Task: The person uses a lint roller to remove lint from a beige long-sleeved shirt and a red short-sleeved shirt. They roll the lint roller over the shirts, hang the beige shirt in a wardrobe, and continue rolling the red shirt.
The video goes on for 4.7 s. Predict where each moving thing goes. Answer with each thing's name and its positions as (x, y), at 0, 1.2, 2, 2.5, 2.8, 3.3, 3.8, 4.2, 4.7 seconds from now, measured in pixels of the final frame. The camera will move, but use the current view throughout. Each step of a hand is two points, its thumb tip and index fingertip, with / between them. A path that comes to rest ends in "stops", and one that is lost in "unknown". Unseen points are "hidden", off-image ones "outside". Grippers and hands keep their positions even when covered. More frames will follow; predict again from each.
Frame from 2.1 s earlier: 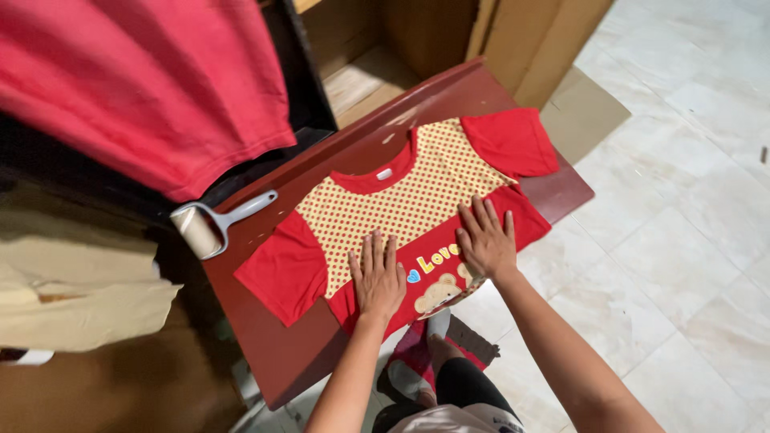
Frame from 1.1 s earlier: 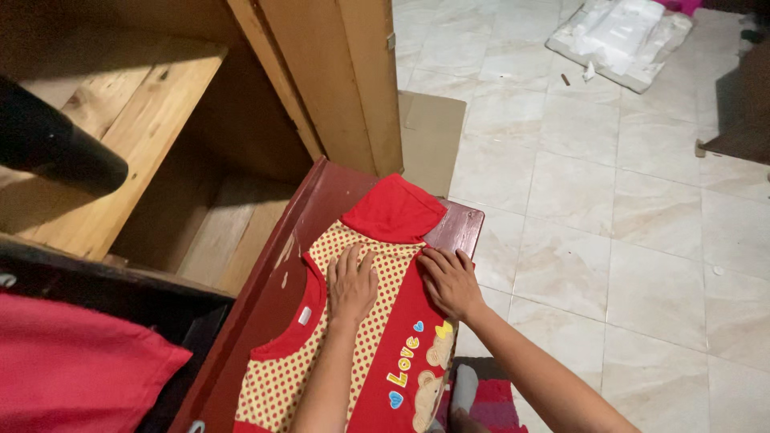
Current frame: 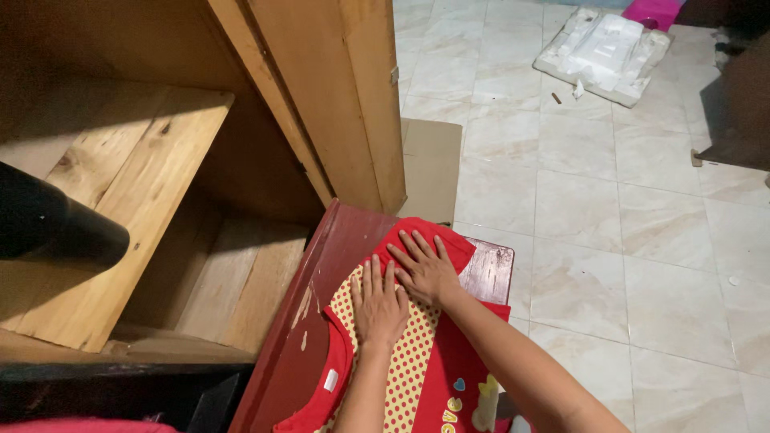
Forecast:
left hand: (401, 284)/(388, 257) (411, 283)/(395, 255) outside outside outside outside outside outside outside
right hand: (397, 271)/(391, 242) (423, 254)/(409, 232) (423, 403)/(398, 380) outside outside outside outside outside outside

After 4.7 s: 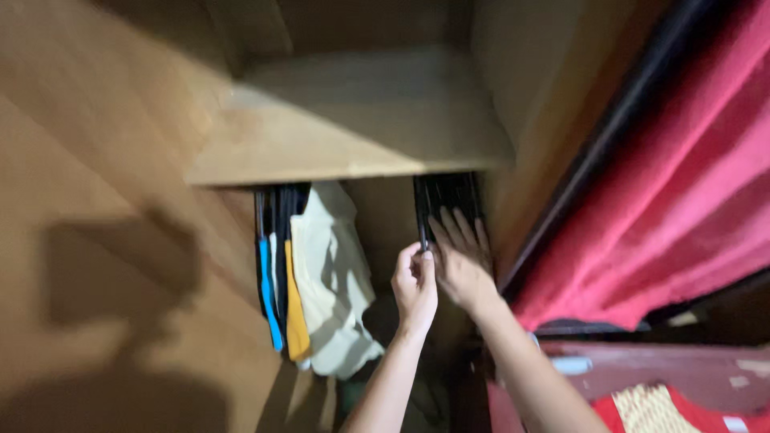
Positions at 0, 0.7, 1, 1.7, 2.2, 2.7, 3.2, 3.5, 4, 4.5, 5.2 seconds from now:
red short-sleeved shirt with dotted yoke and bears: (662, 413) (662, 413) (662, 413) (662, 413) (662, 413) outside outside outside outside outside outside
black plastic hanger: (422, 223) (533, 375) outside outside outside outside outside outside (736, 374) (742, 379) (759, 376)
left hand: (430, 253)/(425, 244) (523, 406)/(525, 401) outside outside (648, 397)/(649, 375) (633, 375)/(622, 370) (639, 374)/(624, 374) (643, 369)/(633, 373) (719, 392)/(709, 392) (722, 395)/(706, 387) (743, 387)/(717, 379)
right hand: (432, 248)/(434, 216) (553, 394)/(534, 379) outside outside outside outside outside outside (748, 377)/(736, 372) (754, 382)/(739, 372) (759, 432)/(744, 420)

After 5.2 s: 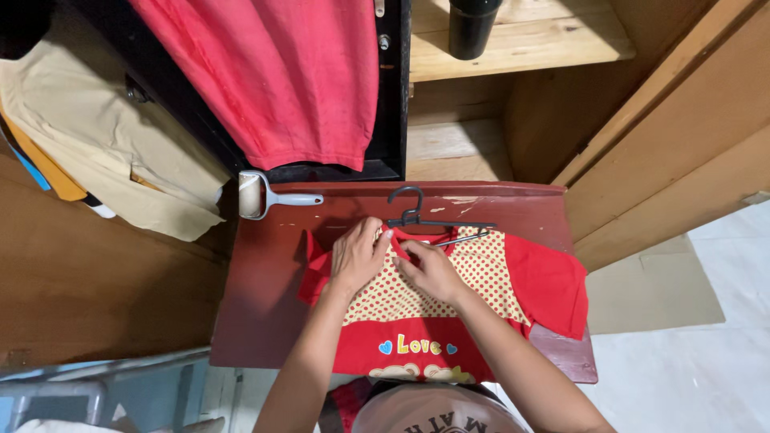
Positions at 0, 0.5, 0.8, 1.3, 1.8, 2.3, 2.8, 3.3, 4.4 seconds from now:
red short-sleeved shirt with dotted yoke and bears: (421, 307) (433, 312) (444, 320) (443, 349) (405, 353) (394, 357) (382, 380) (396, 357) (445, 265)
black plastic hanger: (405, 223) (377, 225) (388, 243) (378, 250) (352, 261) (389, 255) (393, 267) (389, 242) (431, 164)
left hand: (389, 232)/(378, 228) (372, 237)/(357, 238) (383, 254)/(369, 257) (376, 267)/(362, 271) (338, 279)/(326, 281) (295, 294)/(285, 290) (325, 311)/(313, 305) (333, 278)/(322, 280) (400, 172)/(391, 171)
right hand: (399, 263)/(400, 256) (484, 264)/(487, 259) (502, 262)/(496, 251) (520, 262)/(522, 237) (459, 276)/(455, 269) (451, 281)/(449, 282) (457, 297)/(457, 300) (510, 302)/(520, 304) (545, 209)/(550, 206)

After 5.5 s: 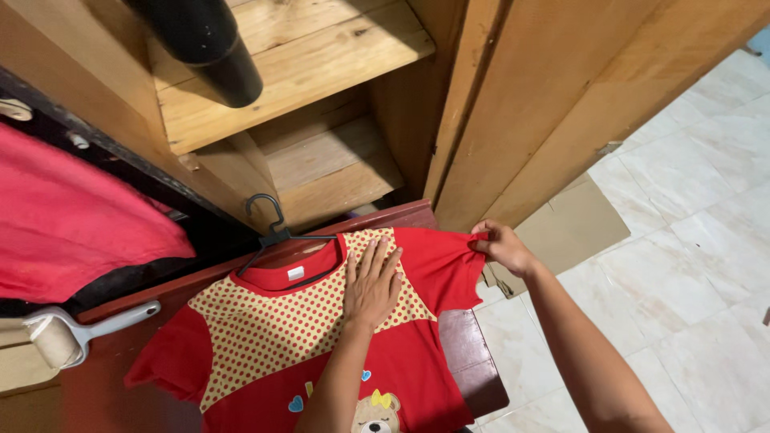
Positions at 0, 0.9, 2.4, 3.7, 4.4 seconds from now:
red short-sleeved shirt with dotted yoke and bears: (315, 337) (326, 332) (306, 361) stops
left hand: (399, 275)/(397, 249) (486, 299)/(481, 288) outside/(254, 408) outside/(281, 426) (158, 379)/(117, 367)
right hand: (474, 244)/(472, 237) (484, 239)/(482, 241) (393, 373)/(399, 339) outside/(332, 413) (196, 378)/(187, 348)

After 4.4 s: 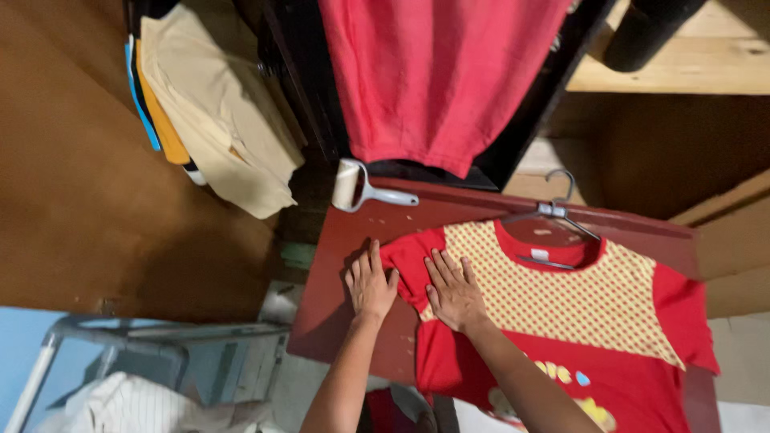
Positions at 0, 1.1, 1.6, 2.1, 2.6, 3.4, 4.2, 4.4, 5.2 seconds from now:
left hand: (396, 271)/(374, 242) (389, 289)/(378, 292) (389, 285)/(381, 262) (394, 286)/(379, 259) (408, 282)/(397, 252) (478, 296)/(469, 264) (507, 333)/(493, 301) (555, 364)/(548, 331) (418, 399)/(412, 375)
right hand: (429, 287)/(430, 258) (396, 273)/(394, 247) (399, 269)/(392, 244) (397, 268)/(394, 244) (431, 291)/(428, 262) (583, 324)/(592, 292) (613, 339)/(619, 307) (560, 370)/(567, 334) (500, 392)/(507, 355)

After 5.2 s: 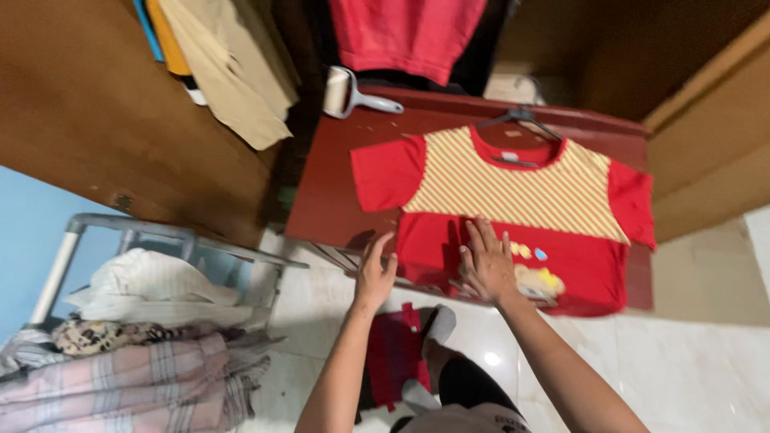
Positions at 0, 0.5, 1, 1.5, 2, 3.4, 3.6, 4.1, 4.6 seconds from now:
lint roller with gray handle: (355, 96) (355, 96) (358, 88) (370, 118) (426, 166) (422, 143) (427, 163) (420, 140) (427, 173)
left hand: (394, 255)/(389, 235) (375, 143)/(374, 132) (381, 112)/(383, 109) (378, 151)/(382, 149) (388, 200)/(372, 151) (388, 212)/(370, 152) stops
right hand: (464, 250)/(472, 223) (394, 141)/(397, 111) (388, 104)/(387, 84) (384, 149)/(394, 136) (426, 206)/(435, 178) (423, 171)/(432, 144) (427, 197)/(437, 169) (422, 171)/(431, 142) (432, 210)/(439, 179)

